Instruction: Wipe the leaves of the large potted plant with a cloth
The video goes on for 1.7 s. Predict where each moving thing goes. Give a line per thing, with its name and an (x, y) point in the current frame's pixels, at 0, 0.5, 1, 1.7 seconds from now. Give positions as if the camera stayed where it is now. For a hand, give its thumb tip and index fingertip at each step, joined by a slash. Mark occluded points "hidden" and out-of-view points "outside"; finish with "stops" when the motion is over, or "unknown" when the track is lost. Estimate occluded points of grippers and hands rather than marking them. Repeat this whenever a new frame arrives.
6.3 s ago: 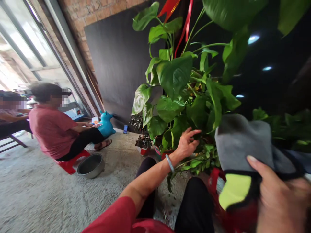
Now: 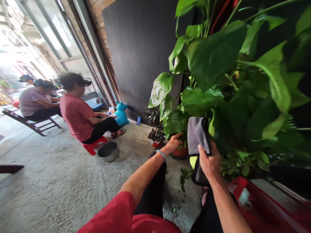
grey and yellow cloth: (198, 146) (203, 171) (209, 166) (237, 122)
right hand: (200, 147)/(202, 143) (204, 167)/(207, 162) (211, 166)/(215, 162) (248, 129)/(257, 107)

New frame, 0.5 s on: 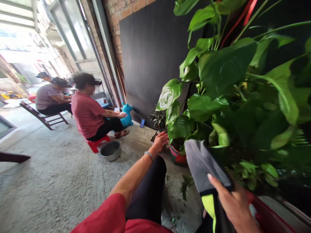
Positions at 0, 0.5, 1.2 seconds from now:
grey and yellow cloth: (208, 178) (214, 173) (246, 130)
left hand: (168, 136)/(167, 133) (174, 126)/(173, 125) (181, 133)/(178, 134)
right hand: (210, 174)/(212, 169) (217, 173)/(220, 169) (257, 138)/(266, 118)

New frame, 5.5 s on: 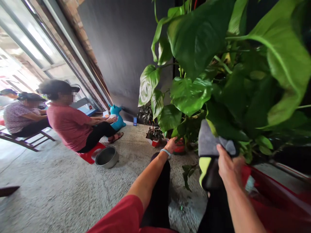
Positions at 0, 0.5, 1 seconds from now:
grey and yellow cloth: (213, 150) (203, 182) (196, 150)
right hand: (214, 146)/(217, 145) (204, 178)/(205, 179) (204, 147)/(204, 146)

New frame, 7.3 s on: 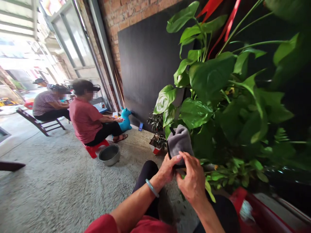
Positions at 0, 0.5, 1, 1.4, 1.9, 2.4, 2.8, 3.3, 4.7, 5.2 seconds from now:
grey and yellow cloth: (180, 146) (184, 151) (210, 159) (203, 150) (176, 143) (205, 101) (205, 154) (207, 160) (198, 174) (216, 157)
left hand: (182, 155)/(181, 150) (184, 155)/(178, 149) (201, 155)/(205, 148) (194, 144)/(204, 135) (173, 142)/(182, 138) (197, 113)/(197, 103) (196, 150)/(207, 141) (202, 158)/(210, 154) (192, 174)/(205, 167) (211, 155)/(219, 146)
right hand: (182, 168)/(180, 152) (215, 162)/(215, 163) unknown

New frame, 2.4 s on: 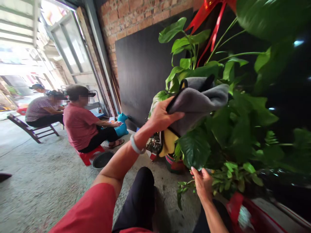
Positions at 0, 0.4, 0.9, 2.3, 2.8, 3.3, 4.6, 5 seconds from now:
grey and yellow cloth: (192, 107) (195, 159) (199, 165) (190, 180) (205, 162) (200, 159) (217, 159) (201, 161)
left hand: (185, 119)/(186, 109) (186, 155)/(197, 146) (194, 164)/(202, 159) (184, 180)/(197, 173) (200, 160)/(209, 151) (198, 157)/(202, 149) (212, 150)/(226, 148) (202, 152)/(210, 150)
right hand: (193, 166)/(194, 171) (197, 167)/(199, 171) (205, 171)/(204, 175) (216, 205)/(214, 203) (226, 198)/(226, 195) (246, 149)/(236, 149) unknown

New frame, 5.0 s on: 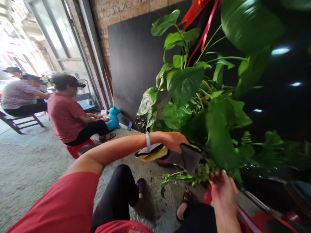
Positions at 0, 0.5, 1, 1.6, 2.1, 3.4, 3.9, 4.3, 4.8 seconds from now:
grey and yellow cloth: (180, 157) (174, 170) (182, 151) (194, 125) (207, 125) (163, 171) (159, 175) (152, 158) (159, 154)
left hand: (181, 149)/(189, 147) (172, 162)/(181, 166) unknown
right hand: (220, 169)/(221, 175) (229, 170)/(231, 173) (227, 167)/(217, 162) (205, 147)/(207, 152) (202, 151)/(197, 155) unknown

